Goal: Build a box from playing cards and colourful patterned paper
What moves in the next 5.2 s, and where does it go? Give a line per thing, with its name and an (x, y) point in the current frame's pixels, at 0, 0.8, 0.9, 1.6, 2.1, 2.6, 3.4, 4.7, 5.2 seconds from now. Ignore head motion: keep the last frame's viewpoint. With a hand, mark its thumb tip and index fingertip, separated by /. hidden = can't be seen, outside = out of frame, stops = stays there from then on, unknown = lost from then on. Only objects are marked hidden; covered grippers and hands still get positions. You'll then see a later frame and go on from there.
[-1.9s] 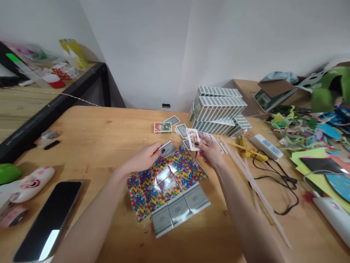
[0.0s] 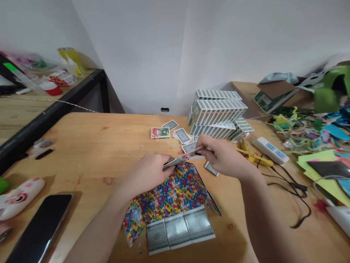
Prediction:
card box lined with colourful patterned paper: (171, 201) (169, 200) (169, 201) (167, 202) (169, 206) (167, 203) (167, 203) (161, 165) (157, 158)
king of diamonds playing card: (192, 153) (189, 150) (189, 150) (187, 153) (184, 153) (185, 152) (184, 156) (172, 127) (193, 182)
left hand: (173, 167)/(168, 174) (172, 166)/(167, 172) (172, 167)/(168, 172) (172, 166)/(169, 172) (175, 167)/(176, 170) (166, 173)/(164, 175) (170, 171)/(165, 173) (150, 146)/(153, 144) (174, 162)/(182, 156)
right hand: (205, 151)/(200, 153) (203, 150)/(196, 153) (203, 150)/(196, 153) (198, 150)/(195, 155) (187, 153)/(189, 156) (190, 155)/(186, 151) (189, 156)/(187, 158) (202, 129)/(207, 120) (198, 178)/(191, 183)

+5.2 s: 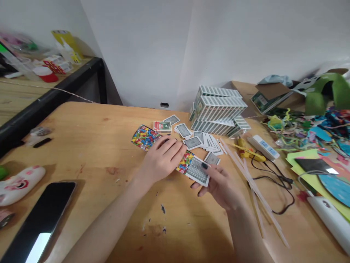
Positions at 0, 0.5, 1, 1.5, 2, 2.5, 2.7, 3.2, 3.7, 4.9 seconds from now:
card box lined with colourful patterned paper: (163, 148) (162, 159) (169, 160) (167, 162) (168, 166) (170, 167) (171, 168) (168, 161) (165, 158) (167, 158)
king of diamonds playing card: (197, 170) (186, 193) (176, 205) (177, 207) (180, 211) (181, 211) (182, 210) (184, 200) (189, 190) (190, 189)
left hand: (180, 152)/(187, 148) (150, 176)/(155, 169) (166, 153)/(167, 152) (156, 143)/(150, 137) (179, 140)/(169, 134) (176, 142)/(169, 135) (176, 142)/(170, 136) (170, 138)/(167, 132) (164, 135)/(163, 136) (168, 155)/(183, 148)
right hand: (202, 167)/(195, 172) (187, 192)/(184, 190) (178, 197)/(174, 209) (178, 197)/(175, 211) (181, 198)/(176, 209) (182, 197)/(178, 208) (183, 196)/(179, 207) (184, 186)/(183, 197) (190, 188)/(189, 202) (193, 190)/(184, 193)

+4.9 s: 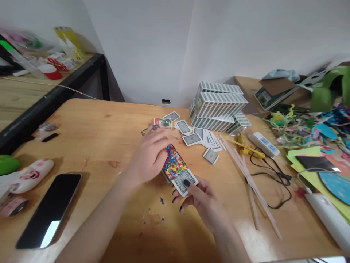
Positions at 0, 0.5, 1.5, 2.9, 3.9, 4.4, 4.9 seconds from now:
card box lined with colourful patterned paper: (165, 153) (158, 152) (154, 146) (151, 143) (148, 146) (147, 148) (147, 150)
king of diamonds playing card: (185, 182) (172, 187) (166, 169) (163, 161) (163, 163) (164, 166) (165, 166)
left hand: (165, 149)/(180, 143) (155, 173)/(167, 170) (165, 176)/(166, 176) (162, 170)/(151, 177) (172, 167)/(171, 163) (171, 176)/(171, 170) (170, 183)/(170, 172)
right hand: (187, 182)/(180, 186) (187, 189)/(190, 178) (172, 167)/(173, 172) (174, 164)/(172, 156) (175, 166)/(172, 157) (175, 162)/(174, 160) (175, 162)/(173, 158)

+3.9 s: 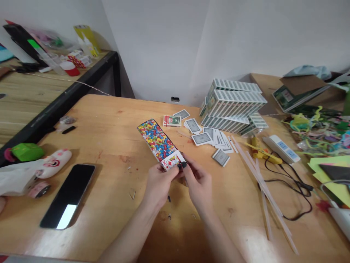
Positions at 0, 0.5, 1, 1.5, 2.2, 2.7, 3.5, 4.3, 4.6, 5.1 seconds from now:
card box lined with colourful patterned paper: (159, 143) (158, 145) (157, 147) (155, 152) (184, 164) (173, 179) (171, 187) (173, 191) stops
king of diamonds playing card: (173, 161) (174, 164) (174, 165) (171, 168) (198, 131) (181, 141) (180, 147) hidden hidden (173, 162)
left hand: (182, 166)/(180, 161) (180, 175)/(180, 169) (179, 182)/(180, 171) (159, 184)/(156, 178) (191, 144)/(193, 141) (180, 145)/(184, 146) (179, 156)/(183, 153) (178, 161)/(181, 153) (173, 160)/(171, 151) (171, 160)/(169, 152)
right hand: (185, 165)/(181, 156) (186, 161)/(183, 159) (186, 161)/(183, 157) (176, 188)/(186, 159) (210, 162)/(209, 149) (198, 154)/(197, 148) (190, 161)/(191, 141) (193, 162)/(192, 161) (189, 169)/(186, 166) (180, 175)/(178, 163)

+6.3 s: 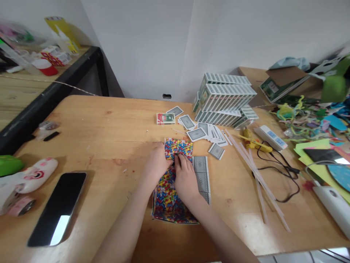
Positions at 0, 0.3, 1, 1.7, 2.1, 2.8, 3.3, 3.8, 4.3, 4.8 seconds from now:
card box lined with colourful patterned paper: (175, 186) (175, 185) (175, 186) (175, 185) (175, 185) (174, 175) (176, 165) (173, 169) (168, 179) (165, 181)
king of diamonds playing card: (171, 157) (170, 157) (170, 155) (169, 153) (169, 154) (169, 139) (171, 132) (173, 131) (175, 133) (172, 134)
left hand: (171, 161)/(166, 150) (170, 161)/(166, 151) (171, 161)/(167, 150) (171, 161)/(166, 150) (171, 161)/(166, 150) (166, 145)/(168, 142) (169, 137)/(175, 132) (164, 135)/(174, 127) (166, 140)/(170, 138) (161, 142)/(166, 142)
right hand: (179, 173)/(176, 156) (179, 168)/(175, 156) (178, 168)/(175, 155) (177, 166)/(175, 153) (176, 165)/(175, 152) (191, 147)/(189, 135) (207, 132)/(204, 127) (207, 132)/(195, 129) (194, 136)/(181, 133) (184, 137)/(176, 137)

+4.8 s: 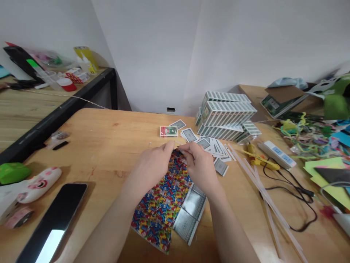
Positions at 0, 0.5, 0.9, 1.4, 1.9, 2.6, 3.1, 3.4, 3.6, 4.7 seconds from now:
card box lined with colourful patterned paper: (166, 197) (164, 197) (175, 199) stops
king of diamonds playing card: (175, 148) (172, 149) (173, 154) (172, 156) (173, 154) (174, 154) (170, 158) (174, 156) (175, 156) hidden
left hand: (163, 156)/(169, 155) (165, 151)/(176, 149) (169, 154)/(173, 155) (169, 154)/(173, 155) (168, 153)/(176, 153) (170, 152)/(176, 152) (172, 161)/(170, 163) (169, 159)/(167, 164) (168, 160)/(168, 165) (169, 159)/(172, 158)
right hand: (186, 151)/(178, 151) (186, 149)/(178, 149) (183, 154)/(181, 153) (187, 158)/(183, 157) (188, 156)/(184, 155) (188, 156)/(184, 157) (187, 158)/(183, 158) (189, 159)/(185, 158) (189, 159)/(185, 159) (185, 155)/(180, 157)

